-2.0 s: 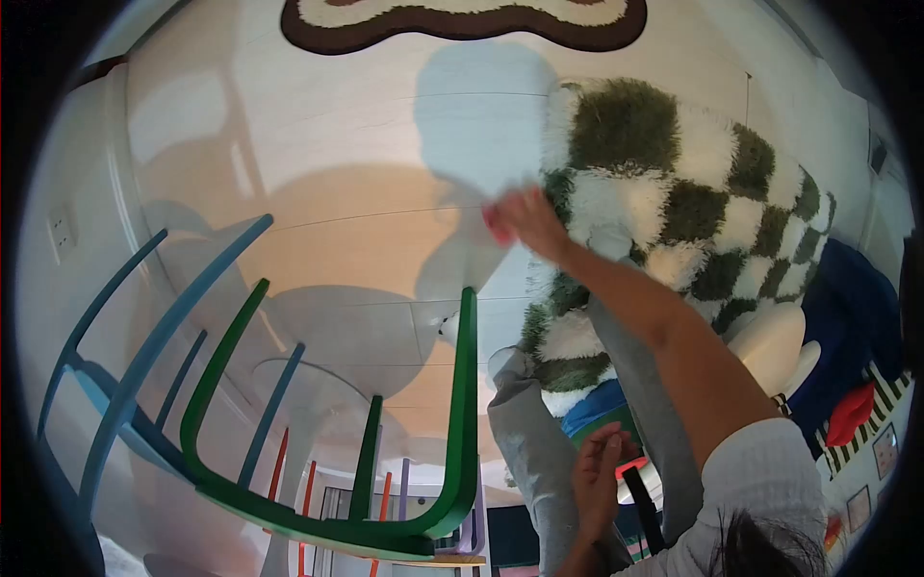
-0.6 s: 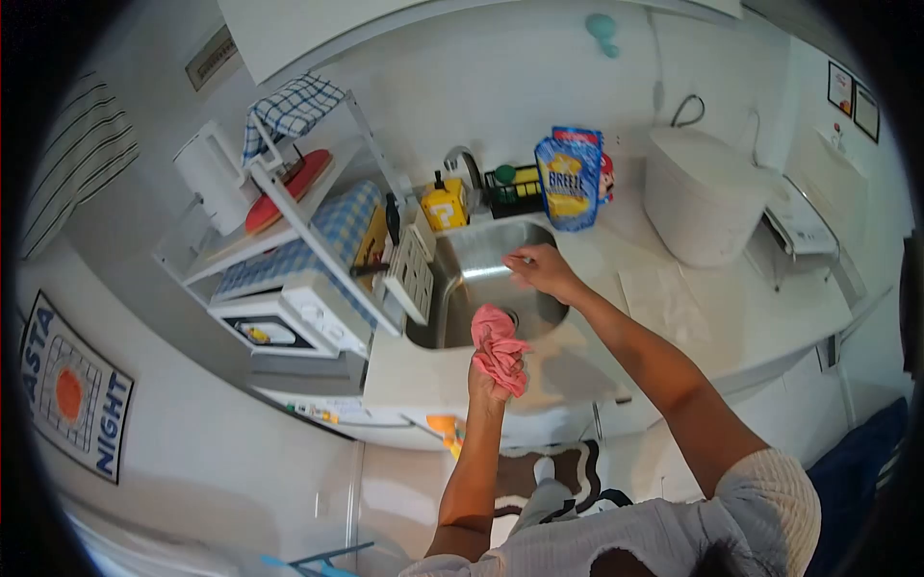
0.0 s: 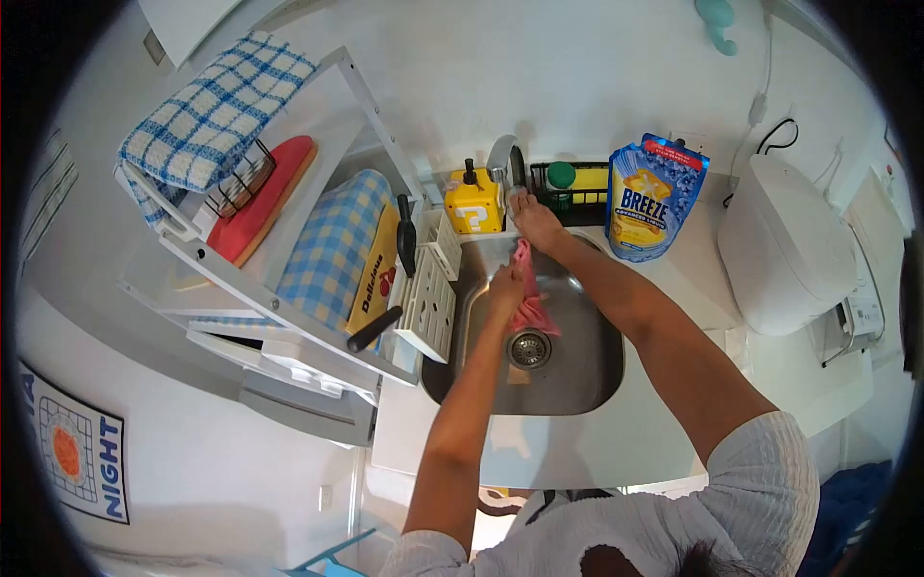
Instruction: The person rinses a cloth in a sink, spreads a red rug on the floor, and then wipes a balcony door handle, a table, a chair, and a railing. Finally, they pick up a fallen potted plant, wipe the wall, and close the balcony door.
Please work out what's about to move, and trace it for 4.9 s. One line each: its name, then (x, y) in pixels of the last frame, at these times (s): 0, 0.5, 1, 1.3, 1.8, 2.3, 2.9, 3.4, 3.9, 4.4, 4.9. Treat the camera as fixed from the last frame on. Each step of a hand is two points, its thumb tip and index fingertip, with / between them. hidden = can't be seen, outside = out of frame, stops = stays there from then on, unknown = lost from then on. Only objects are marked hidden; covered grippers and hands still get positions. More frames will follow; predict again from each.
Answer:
pink cloth: (528, 293) (519, 299) (514, 295) (522, 346) (517, 308) (529, 315) (511, 303) (518, 295) (548, 308) (537, 318) (510, 299)
left hand: (519, 264)/(516, 264) (504, 247)/(502, 247) (511, 288)/(515, 288) (528, 305)/(529, 312) (503, 279)/(507, 280) (516, 288)/(525, 294) (496, 281)/(517, 281) (506, 278)/(526, 283) (540, 287)/(540, 283) (566, 327)/(561, 327) (550, 303)/(548, 294)
right hand: (520, 212)/(516, 191) (522, 211)/(515, 193) (498, 279)/(501, 278) (511, 281)/(519, 297) (535, 316)/(530, 291) (510, 280)/(518, 287) (502, 305)/(503, 293) (500, 274)/(508, 269) (529, 271)/(528, 283) (496, 308)/(516, 313) (504, 274)/(507, 279)

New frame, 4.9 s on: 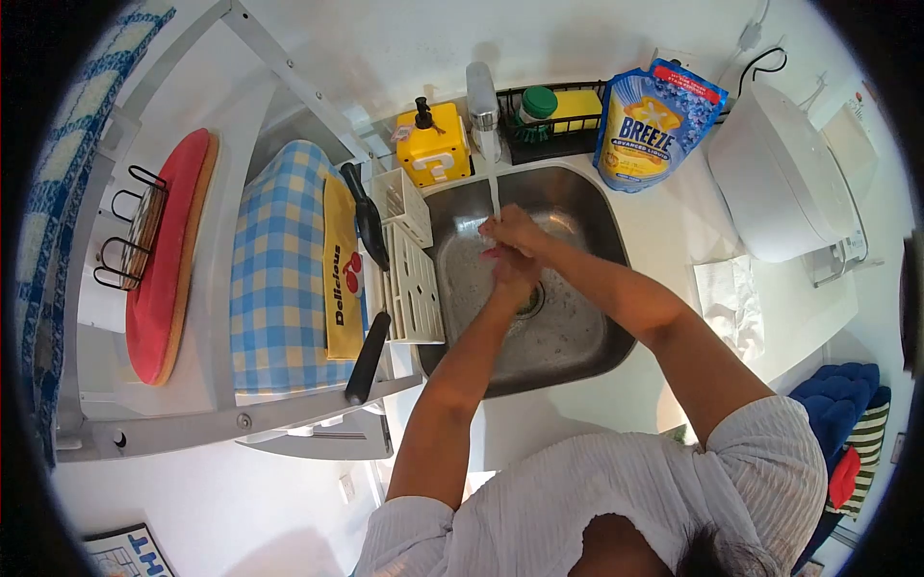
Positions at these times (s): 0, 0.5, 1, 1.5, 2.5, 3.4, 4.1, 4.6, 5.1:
pink cloth: (497, 252) (506, 250) (496, 217) (519, 264) (517, 270) hidden hidden hidden hidden
metal faucet handle: (492, 143) (500, 141) (499, 116) (499, 116) (499, 116) (499, 116) (499, 116) (499, 116) hidden
left hand: (543, 250)/(537, 239) (502, 202)/(498, 204) (484, 192)/(475, 182) (530, 278)/(504, 250) (583, 298)/(581, 299) (589, 317)/(586, 311) (574, 311)/(571, 303) (577, 324)/(580, 309) (638, 344)/(645, 323)
right hand: (484, 225)/(488, 229) (494, 152)/(491, 153) (514, 236)/(502, 217) (543, 269)/(529, 244) (528, 253)/(534, 262) (532, 315)/(538, 314) (524, 319)/(525, 317) (511, 339)/(506, 328) (592, 402)/(588, 376)

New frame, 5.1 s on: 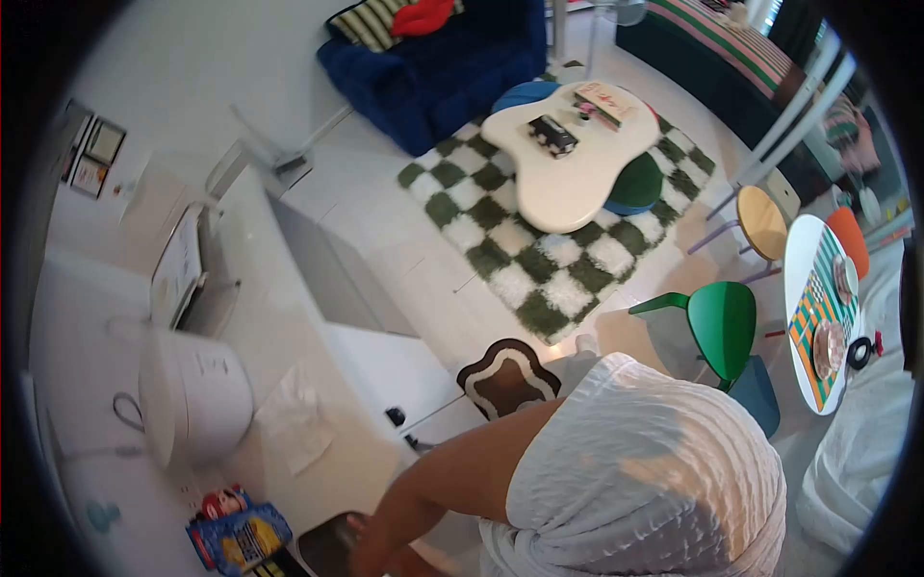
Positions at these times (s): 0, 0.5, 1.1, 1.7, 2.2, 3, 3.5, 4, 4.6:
pink cloth: hidden (501, 267) (704, 77) (753, 60) (725, 17) outside outside outside outside
left hand: (354, 527)/(338, 531) (494, 276)/(461, 256) (689, 70)/(690, 69) (746, 52)/(746, 53) (721, 11)/(719, 13) outside outside outside outside
right hand: (400, 566)/(386, 573) (521, 263)/(498, 245) (713, 70)/(711, 72) (761, 58)/(758, 55) (728, 19)/(727, 15) outside outside outside outside

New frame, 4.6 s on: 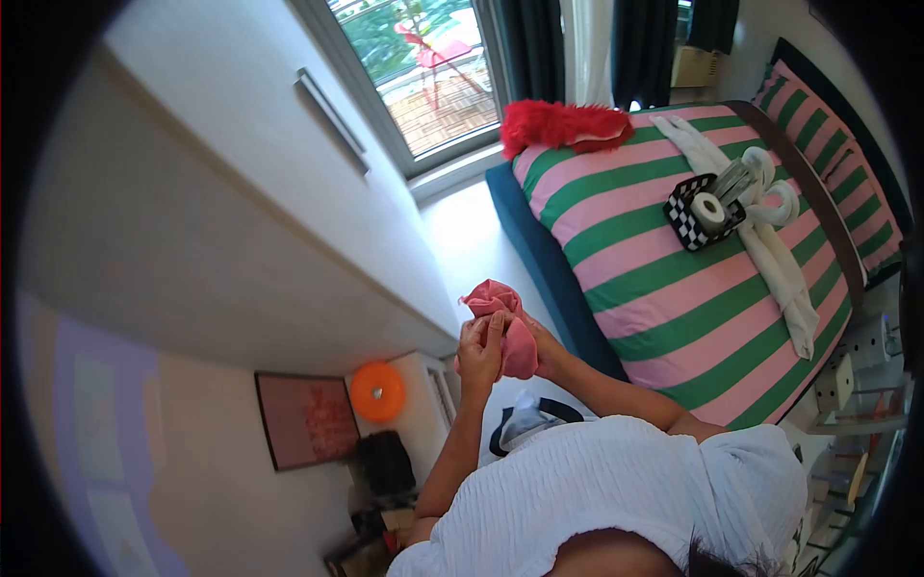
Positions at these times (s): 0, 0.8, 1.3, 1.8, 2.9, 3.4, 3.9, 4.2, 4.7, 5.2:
pink cloth: (501, 326) (443, 137) (438, 39) hidden hidden hidden (172, 336) (224, 398) (217, 527) (514, 278)
red shaggy rug: (563, 127) (558, 124) (480, 41) (408, 29) hidden hidden (529, 363) (473, 443) (402, 547) (483, 383)
left hand: (499, 316)/(498, 312) (441, 128)/(439, 125) (449, 24)/(433, 19) outside unknown
right hand: (514, 301)/(492, 300) (556, 108)/(557, 105) outside outside unknown

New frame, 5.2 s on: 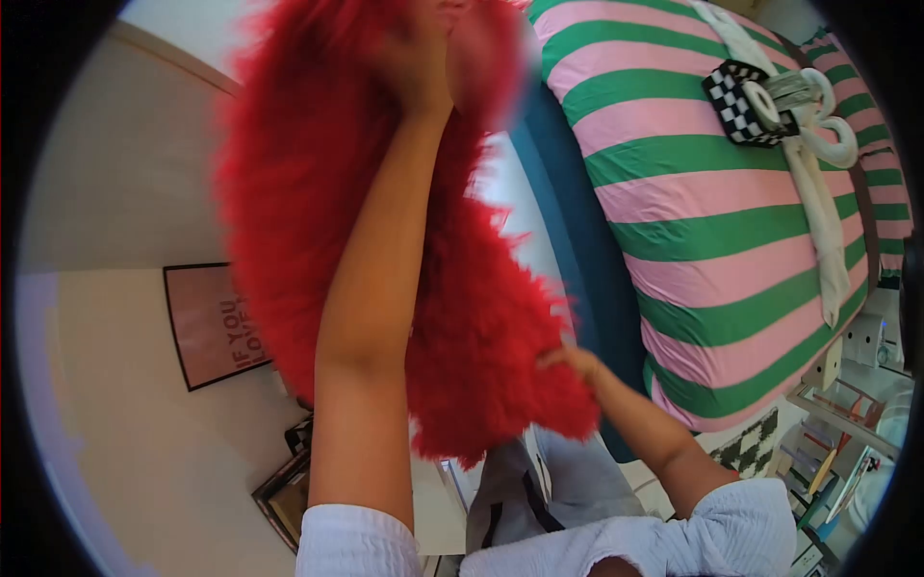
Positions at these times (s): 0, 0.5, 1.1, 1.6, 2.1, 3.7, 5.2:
pink cloth: (481, 58) (457, 333) (479, 407) (488, 471) (509, 508) (566, 561) (550, 501)
red shaggy rug: (426, 260) (482, 268) (484, 327) (479, 366) (504, 415) (535, 542) (531, 417)
left hand: (439, 2)/(432, 8) (461, 308)/(458, 306) (469, 392)/(467, 396) (469, 452)/(474, 453) (487, 492)/(489, 491) (552, 549)/(547, 549) (518, 505)/(530, 487)
right hand: (560, 382)/(529, 364) (518, 254)/(526, 245) (503, 347)/(503, 342) (519, 383)/(528, 366) (549, 454)/(545, 433) (492, 554)/(477, 559) (554, 476)/(545, 471)

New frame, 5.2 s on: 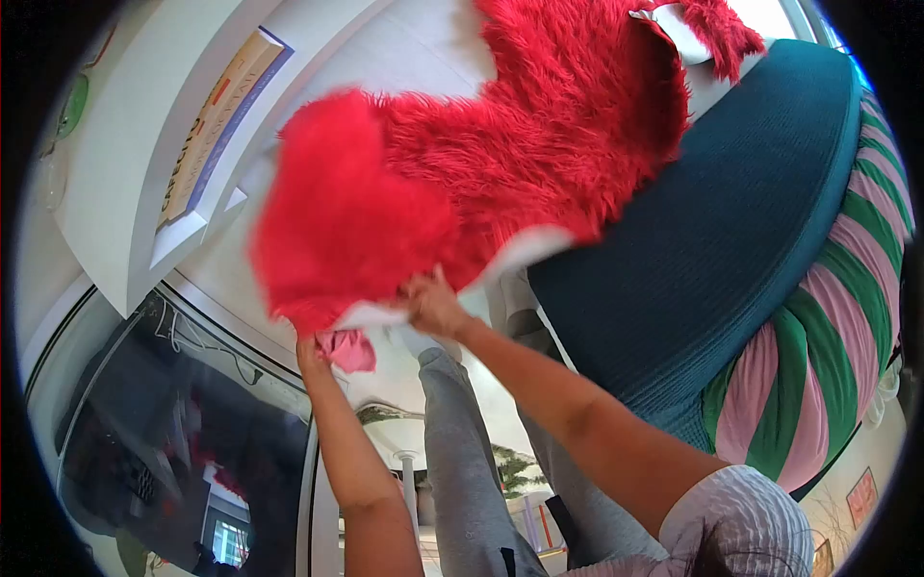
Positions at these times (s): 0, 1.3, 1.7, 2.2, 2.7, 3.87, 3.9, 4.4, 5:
pink cloth: (348, 349) (337, 396) (382, 375) (489, 83) outside outside outside outside outside
red shaggy rug: (498, 166) (489, 156) (554, 102) (583, 61) (658, 33) (727, 27) (723, 28) (665, 20) (661, 23)
left hand: (285, 298)/(335, 283) (331, 356)/(314, 357) (395, 312)/(363, 296) (522, 30)/(482, 22) outside outside outside outside outside
right hand: (398, 306)/(395, 282) (418, 199)/(409, 155) (622, 167)/(621, 161) (677, 134)/(683, 139) (671, 28)/(652, 32) (819, 65)/(815, 62) (810, 67)/(808, 63) (720, 17)/(731, 20) outside/(710, 7)

